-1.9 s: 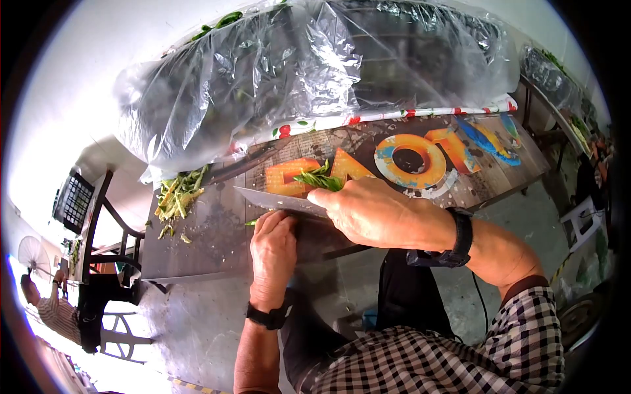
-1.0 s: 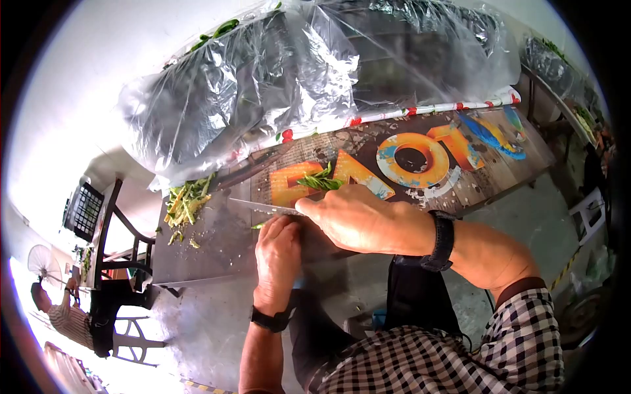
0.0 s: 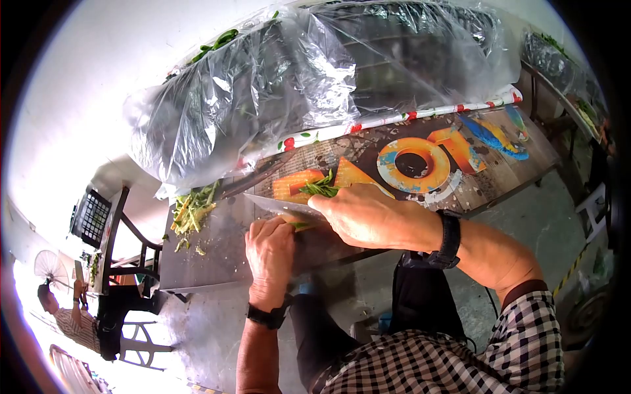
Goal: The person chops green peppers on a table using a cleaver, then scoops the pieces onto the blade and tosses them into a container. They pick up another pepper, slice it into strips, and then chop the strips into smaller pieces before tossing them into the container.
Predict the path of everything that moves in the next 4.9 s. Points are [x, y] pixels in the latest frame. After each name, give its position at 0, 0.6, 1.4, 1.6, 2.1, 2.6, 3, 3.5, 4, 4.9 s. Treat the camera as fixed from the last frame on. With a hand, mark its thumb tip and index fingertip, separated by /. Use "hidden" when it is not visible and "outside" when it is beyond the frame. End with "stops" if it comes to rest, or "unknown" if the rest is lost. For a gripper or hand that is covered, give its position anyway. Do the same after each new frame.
steel cleaver with red handle: [288, 208] [287, 213] [283, 215] [256, 214] [283, 209] [269, 213] [283, 206] [281, 213] [262, 218] [275, 216]
right hand: [331, 216]/[332, 211] [331, 218]/[333, 215] [327, 213]/[329, 212] [298, 214]/[297, 213] [328, 213]/[325, 211] [311, 217]/[307, 213] [320, 208]/[318, 204] [324, 216]/[322, 214] [303, 222]/[301, 218] [321, 217]/[320, 215]

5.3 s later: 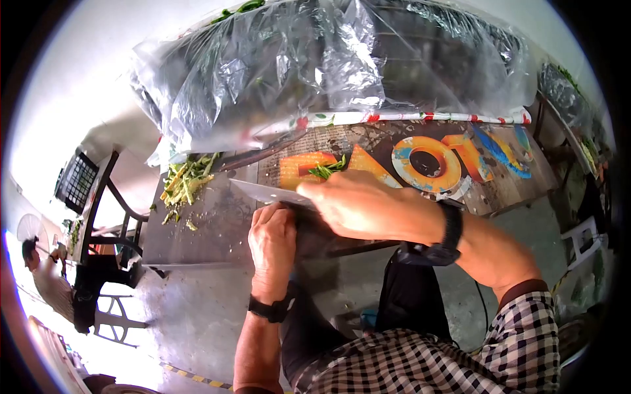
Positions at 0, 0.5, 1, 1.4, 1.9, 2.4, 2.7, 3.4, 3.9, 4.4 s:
steel cleaver with red handle: [276, 195] [299, 187] [284, 195] [271, 193] [312, 182] [296, 190] [292, 193] [297, 194] [292, 193] [269, 190]
right hand: [323, 208]/[324, 202] [339, 197]/[338, 191] [328, 203]/[325, 198] [312, 197]/[308, 194] [355, 195]/[353, 191] [346, 202]/[341, 199] [339, 201]/[338, 200] [343, 201]/[341, 198] [341, 200]/[338, 199] [311, 191]/[308, 190]

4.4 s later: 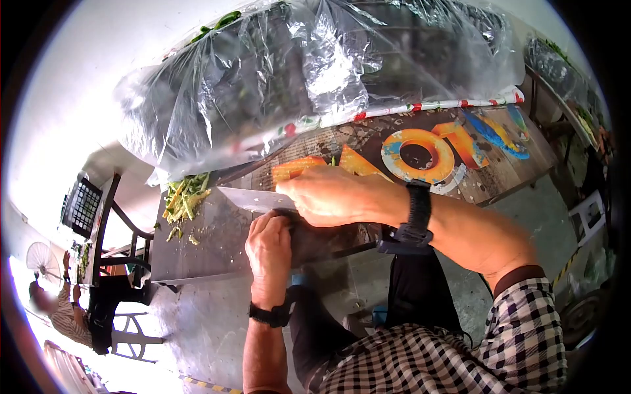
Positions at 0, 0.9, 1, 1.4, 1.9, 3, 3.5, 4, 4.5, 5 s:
steel cleaver with red handle: [258, 201] [277, 199] [273, 202] [271, 201] [259, 199] [270, 194] [258, 205] [299, 160] [399, 160] [352, 169]
bunch of sliced green pepper strips: [331, 163] [331, 163] [331, 163] [331, 163] [331, 163] [331, 163] [331, 163] [331, 163] [331, 163] [321, 205]
green pepper piece: hidden [286, 220] [286, 219] hidden hidden hidden hidden hidden [319, 205] hidden
left hand: [283, 225]/[286, 221] [273, 233]/[272, 226] [276, 229]/[277, 222] [279, 228]/[280, 220] [276, 228]/[279, 221] [276, 229]/[278, 225] [277, 229]/[278, 225] [276, 230]/[276, 220] [303, 228]/[283, 199] [319, 220]/[287, 188]
right hand: [299, 197]/[296, 196] [323, 201]/[323, 196] [318, 203]/[317, 197] [317, 203]/[317, 198] [296, 200]/[296, 198] [311, 197]/[313, 194] [299, 203]/[297, 201] [333, 167]/[319, 158] [423, 168]/[415, 167] [378, 176]/[367, 173]

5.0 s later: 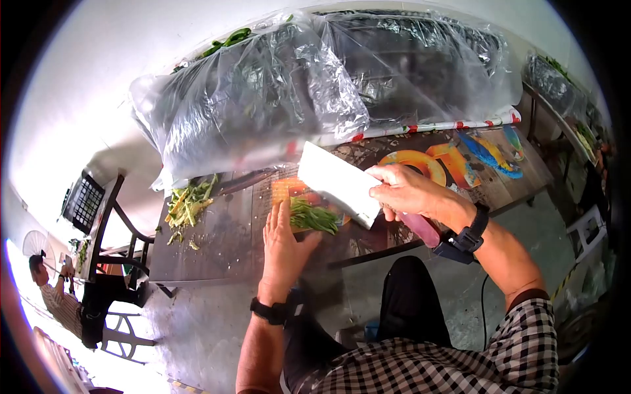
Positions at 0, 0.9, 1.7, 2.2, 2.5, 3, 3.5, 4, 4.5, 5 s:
steel cleaver with red handle: [345, 186] [329, 208] [365, 215] [391, 218] [396, 220] [371, 227] [382, 227] [386, 228] [360, 229] [404, 218]
bunch of sliced green pepper strips: [312, 217] [312, 203] [369, 207] [383, 217] [389, 219] [374, 225] [384, 219] [385, 226] [366, 225] [407, 208]
left hand: [313, 233]/[285, 201] [310, 207]/[298, 190] [288, 197]/[290, 192] [302, 219]/[298, 216] [316, 210]/[314, 209] [330, 203]/[336, 195] [310, 211]/[314, 199] [331, 242]/[329, 219] [326, 224]/[330, 210] [297, 225]/[298, 216]
right hand: [369, 194]/[359, 191] [339, 232]/[335, 228] [391, 228]/[389, 230] [420, 236]/[407, 234] [418, 240]/[407, 235] [390, 248]/[380, 240] [405, 248]/[391, 240] [405, 253]/[395, 244] [374, 255]/[365, 244] [435, 240]/[420, 229]

